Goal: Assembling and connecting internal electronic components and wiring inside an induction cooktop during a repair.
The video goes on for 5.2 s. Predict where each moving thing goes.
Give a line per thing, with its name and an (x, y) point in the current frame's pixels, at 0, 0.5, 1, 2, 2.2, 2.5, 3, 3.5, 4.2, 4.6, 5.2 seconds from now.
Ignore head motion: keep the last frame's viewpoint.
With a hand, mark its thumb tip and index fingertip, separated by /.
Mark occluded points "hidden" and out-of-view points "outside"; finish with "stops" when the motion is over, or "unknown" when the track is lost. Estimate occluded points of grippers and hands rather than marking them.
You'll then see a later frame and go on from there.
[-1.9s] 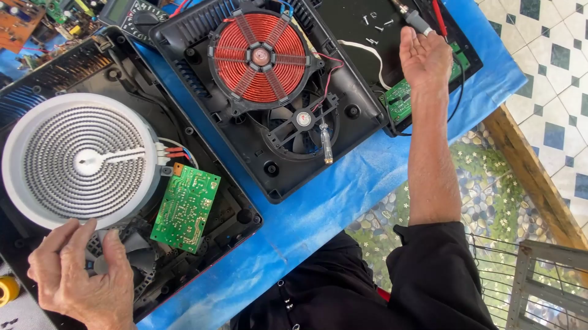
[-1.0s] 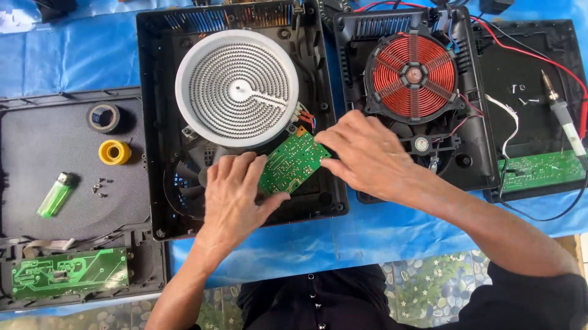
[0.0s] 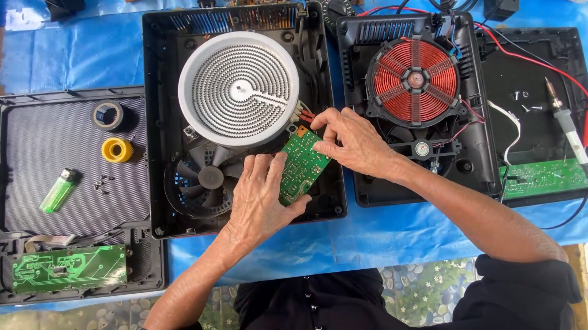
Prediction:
green and brown circuit board with heatsink: (300, 165) (306, 174) (304, 174) (292, 166) (285, 167) (277, 176) (283, 182) (284, 189) (284, 186) (284, 188) (288, 190)
black cooling fan with bracket: (210, 177) (210, 177) (210, 177) (210, 177) (210, 177) (210, 177) (219, 177) (218, 176) (201, 184) (206, 181) (209, 179)
left hand: (302, 198)/(284, 156) (299, 194)/(290, 159) (290, 191)/(283, 185) (268, 166)/(268, 162) (267, 167)/(268, 159) (250, 192)/(233, 153) (229, 202)/(221, 167) (230, 194)/(216, 154) (212, 194)/(189, 158) (205, 181)/(199, 183) (198, 194)/(205, 200)
right hand: (315, 146)/(314, 131) (320, 150)/(320, 147) (325, 146)/(321, 145) (305, 167)/(301, 145) (297, 166)/(294, 148) (295, 173)/(300, 163) (300, 178)/(305, 169) (310, 177)/(305, 173) (307, 176)/(301, 170) (307, 176)/(305, 175) (310, 195)/(306, 179)

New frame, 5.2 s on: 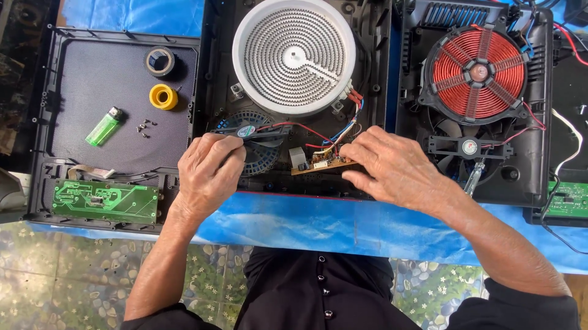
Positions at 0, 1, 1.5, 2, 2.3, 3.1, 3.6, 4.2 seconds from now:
green and brown circuit board with heatsink: (322, 162) (329, 157) (320, 148) (311, 145) (316, 150) (317, 150) (320, 150) (314, 150)
black cooling fan with bracket: (248, 137) (264, 117) (281, 110) (266, 119) (264, 128) (269, 127) (267, 128) (270, 141)
left hand: (239, 148)/(243, 155) (251, 127)/(257, 138) (261, 124)/(275, 134) (252, 136)/(260, 144) (255, 143)/(259, 153) (259, 136)/(261, 149) (255, 140)/(263, 150) (259, 151)/(264, 161)
right hand: (346, 170)/(344, 154) (331, 143)/(336, 140) (335, 124)/(340, 126) (344, 116)/(331, 123) (337, 124)/(340, 130) (342, 173)/(340, 153) stops

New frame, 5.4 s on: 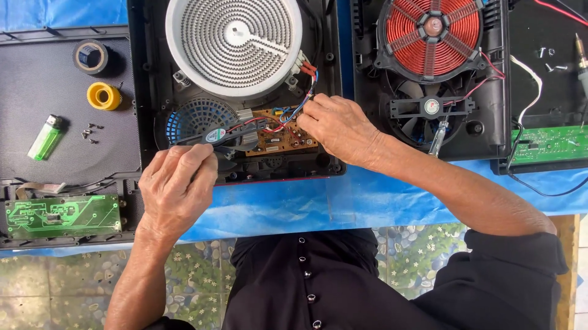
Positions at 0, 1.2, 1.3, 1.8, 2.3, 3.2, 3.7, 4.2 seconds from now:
left hand: (205, 154)/(214, 163) (209, 143)/(216, 154) (209, 141)/(216, 156) (211, 140)/(216, 156) (214, 142)/(218, 157) (216, 145)/(220, 159) (214, 144)/(220, 159) (211, 144)/(219, 157)
right hand: (308, 123)/(309, 123) (290, 115)/(289, 102) (289, 112)/(289, 103) (289, 115)/(292, 108) (298, 120)/(295, 113) (298, 126)/(293, 116) (308, 139)/(315, 144) (311, 143)/(309, 135)

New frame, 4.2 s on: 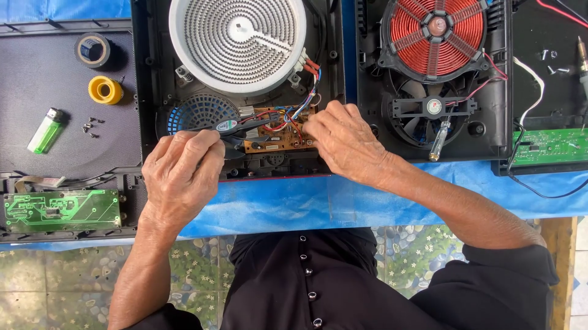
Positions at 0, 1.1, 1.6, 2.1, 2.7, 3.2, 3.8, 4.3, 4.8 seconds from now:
black cooling fan with bracket: (227, 131) (221, 134) (192, 135) (195, 127) (202, 129) (193, 123) (191, 128) (199, 131) (195, 130)
left hand: (214, 140)/(221, 152) (203, 143)/(216, 156) (176, 144)/(188, 156) (177, 139)/(183, 150) (198, 146)/(200, 124) (198, 139)/(198, 118) (183, 123)/(195, 119) (193, 135)/(209, 132) (186, 130)/(206, 128)
right hand: (313, 141)/(311, 133) (307, 144)/(305, 127) (307, 144)/(302, 128) (305, 148)/(300, 129) (304, 147)/(300, 128) (305, 150)/(302, 128) (303, 150)/(310, 131) stops

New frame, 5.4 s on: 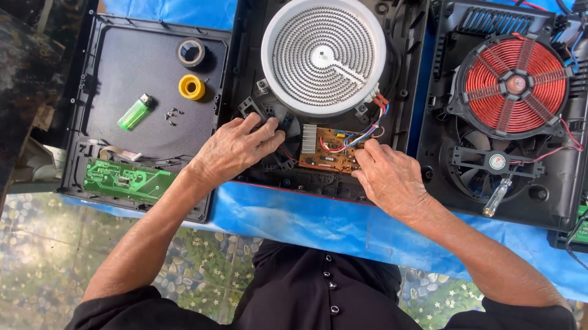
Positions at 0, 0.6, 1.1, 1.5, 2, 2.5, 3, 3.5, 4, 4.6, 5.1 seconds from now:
left hand: (265, 134)/(279, 134) (286, 185)/(296, 157) (290, 169)/(292, 149) (300, 171)/(291, 148) (299, 173)/(283, 131) (300, 173)/(284, 130) (297, 169)/(284, 130) (304, 145)/(310, 142) (305, 150)/(315, 138) (304, 152)/(319, 134) (307, 149)/(322, 133)
right hand: (357, 173)/(361, 159) (359, 174)/(361, 157) (358, 173)/(360, 157) (359, 174)/(361, 156) (359, 173)/(360, 156) (358, 174)/(361, 156) (356, 173)/(362, 160) (359, 172)/(364, 162) (367, 154)/(372, 159) stops

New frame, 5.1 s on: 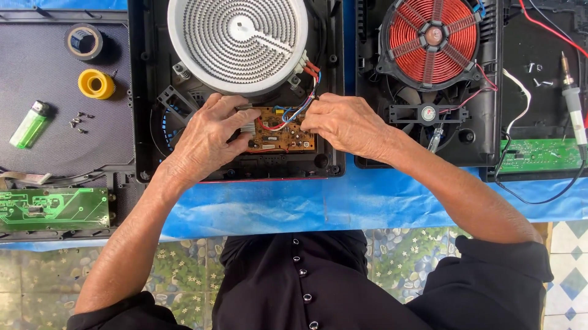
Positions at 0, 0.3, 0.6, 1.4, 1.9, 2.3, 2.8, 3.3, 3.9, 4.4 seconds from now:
left hand: (245, 134)/(257, 114) (246, 133)/(254, 112) (245, 133)/(252, 114) (247, 135)/(256, 118) (246, 134)/(257, 118) (247, 134)/(257, 119) (250, 132)/(255, 121) (256, 126)/(256, 116) (258, 129)/(260, 116) (297, 164)/(275, 120)
right hand: (308, 128)/(309, 129) (309, 123)/(307, 127) (313, 124)/(308, 128) (307, 136)/(309, 133) (308, 131)/(309, 132) (307, 139)/(305, 135) (318, 134)/(310, 132) (308, 139)/(311, 137) (308, 138)/(313, 136) (313, 142)/(309, 134)

